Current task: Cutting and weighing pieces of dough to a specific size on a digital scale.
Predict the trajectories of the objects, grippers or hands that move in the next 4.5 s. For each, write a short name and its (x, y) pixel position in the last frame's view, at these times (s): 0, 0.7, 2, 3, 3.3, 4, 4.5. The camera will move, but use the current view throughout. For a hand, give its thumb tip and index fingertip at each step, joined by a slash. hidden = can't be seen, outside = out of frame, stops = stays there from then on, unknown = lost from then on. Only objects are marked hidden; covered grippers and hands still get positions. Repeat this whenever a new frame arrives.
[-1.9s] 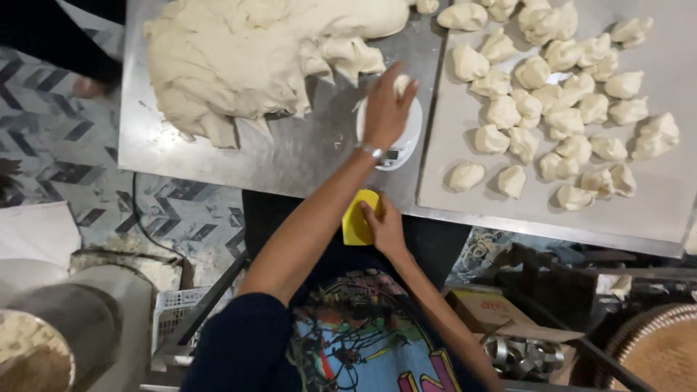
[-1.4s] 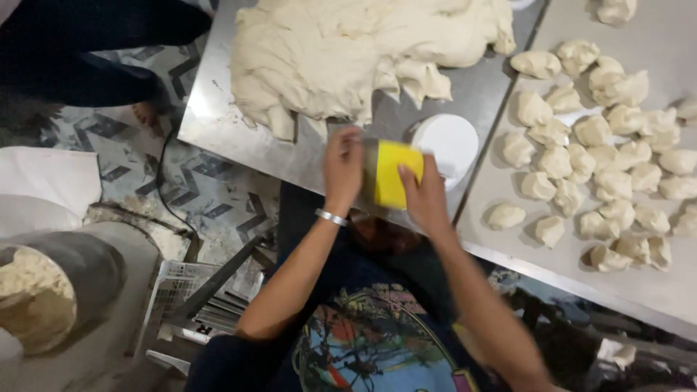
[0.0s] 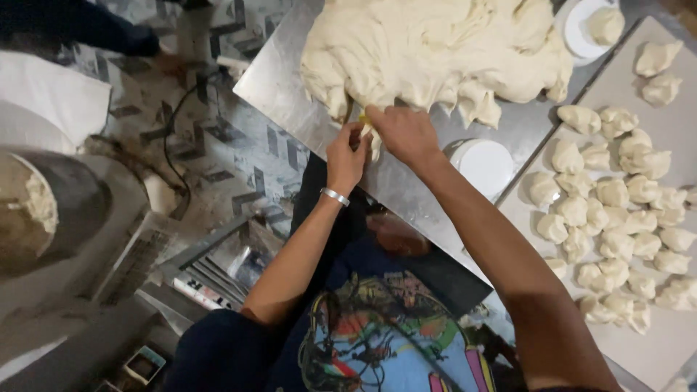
yellow plastic dough scraper: (365, 118) (394, 183) (416, 209) (425, 220) (434, 200) (419, 178) (467, 242)
portion of pale dough: (371, 142) (463, 164) (467, 152) (503, 157) (503, 157) (503, 157) (508, 152)
small scrap of dough: hidden hidden hidden (418, 156) (419, 156) (429, 149) (436, 169)
left hand: (368, 134)/(360, 125) (468, 179)/(477, 150) (468, 168)/(478, 139) (420, 162)/(428, 150) (417, 162)/(422, 151) (441, 162)/(444, 139) (519, 160)/(510, 145)
right hand: (370, 121)/(376, 116) (402, 205)/(405, 191) (428, 195)/(436, 183) (439, 211)/(439, 211) (444, 194)/(451, 191) (431, 168)/(447, 165) (484, 240)/(479, 232)

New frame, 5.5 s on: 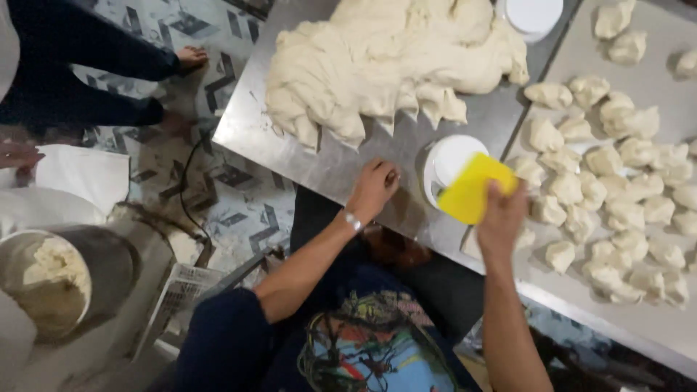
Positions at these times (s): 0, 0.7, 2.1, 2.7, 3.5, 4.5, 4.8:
yellow plastic dough scraper: (477, 189) (341, 120) (369, 231) (372, 232) (366, 206) (378, 233) (446, 252)
portion of pale dough: hidden (335, 140) (450, 172) (451, 160) (451, 160) (464, 162) (473, 148)
left hand: (394, 180)/(394, 173) (337, 142)/(325, 138) (450, 186)/(453, 158) (339, 158)/(321, 135) (323, 155)/(312, 144) (459, 182)/(467, 148) (481, 152)/(485, 132)
right hand: (492, 183)/(497, 178) (342, 131)/(350, 119) (382, 228)/(381, 220) (377, 218)/(376, 217) (372, 198)/(373, 195) (389, 229)/(390, 220) (464, 239)/(457, 232)

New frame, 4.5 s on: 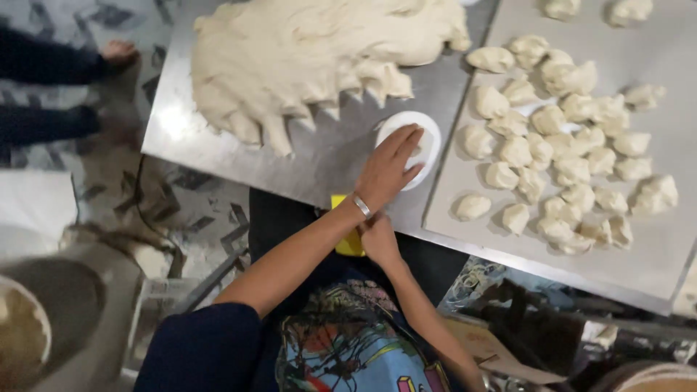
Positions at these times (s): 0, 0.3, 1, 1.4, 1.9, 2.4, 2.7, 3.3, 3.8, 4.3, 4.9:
yellow plastic dough scraper: (346, 225) (408, 234) (639, 255) (586, 183) (268, 132) (322, 179) (284, 148) (302, 173) (358, 179) stops
portion of pale dough: (419, 144) (428, 128) hidden hidden hidden hidden hidden hidden hidden hidden hidden
portion of pale dough: hidden hidden hidden hidden (288, 154) (301, 167) (301, 171) (310, 184) (353, 198) (360, 227) (402, 215)
left hand: (416, 165)/(419, 130) (435, 132)/(437, 111) (425, 212)/(426, 203) (372, 182)/(374, 175) (293, 178)/(276, 163) (301, 166)/(288, 166) (301, 174)/(286, 165) (304, 190)/(290, 182) (349, 222)/(351, 219) (360, 256)/(367, 253) (389, 213)/(393, 180)
right hand: (357, 220)/(357, 211) (430, 220)/(423, 214) (687, 272)/(683, 264) (612, 186)/(637, 184) (272, 138)/(283, 129) (309, 170)/(313, 147) (294, 154)/(294, 143) (297, 174)/(299, 158) (364, 200)/(358, 193) (374, 236)/(373, 221) (443, 205)/(440, 201)

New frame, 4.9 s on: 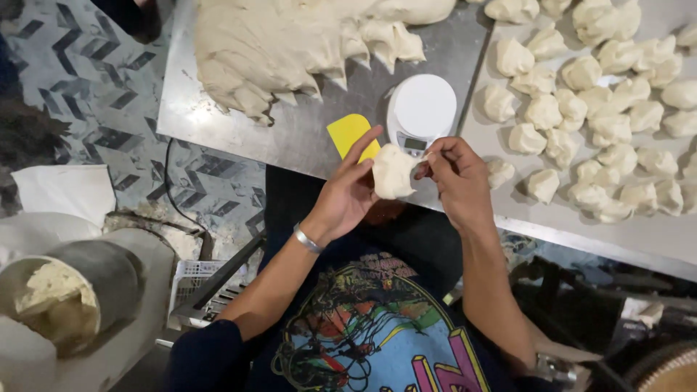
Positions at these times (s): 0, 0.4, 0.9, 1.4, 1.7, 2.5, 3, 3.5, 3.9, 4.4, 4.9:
yellow plastic dough scraper: (354, 138) (354, 138) (354, 138) (356, 142) (357, 143) (321, 149) (246, 113) (333, 194) (449, 237) (506, 162) (665, 31)
portion of pale dough: (393, 172) (416, 128) (414, 95) (417, 96) (417, 96) (417, 96) (417, 96) (417, 96) (446, 101) (497, 148) hidden
small scrap of dough: hidden hidden hidden hidden hidden (254, 126) (251, 125) (344, 95) hidden hidden hidden
left hand: (372, 166)/(377, 132) (426, 127)/(427, 107) (421, 98)/(410, 62) (352, 148)/(342, 112) (356, 168)/(351, 117) (262, 120)/(232, 118) (251, 124)/(234, 124) (350, 107)/(340, 78) (449, 112)/(456, 91) (466, 138)/(470, 145) (329, 161)/(336, 155)
right hand: (432, 154)/(428, 151) (471, 181)/(463, 185) (498, 235)/(495, 237) (499, 264)/(492, 260) (501, 219)/(496, 210) (318, 148)/(326, 129) (254, 114)/(250, 106) (333, 175)/(334, 149) (468, 225)/(464, 217) (536, 158)/(519, 140) (678, 36)/outside

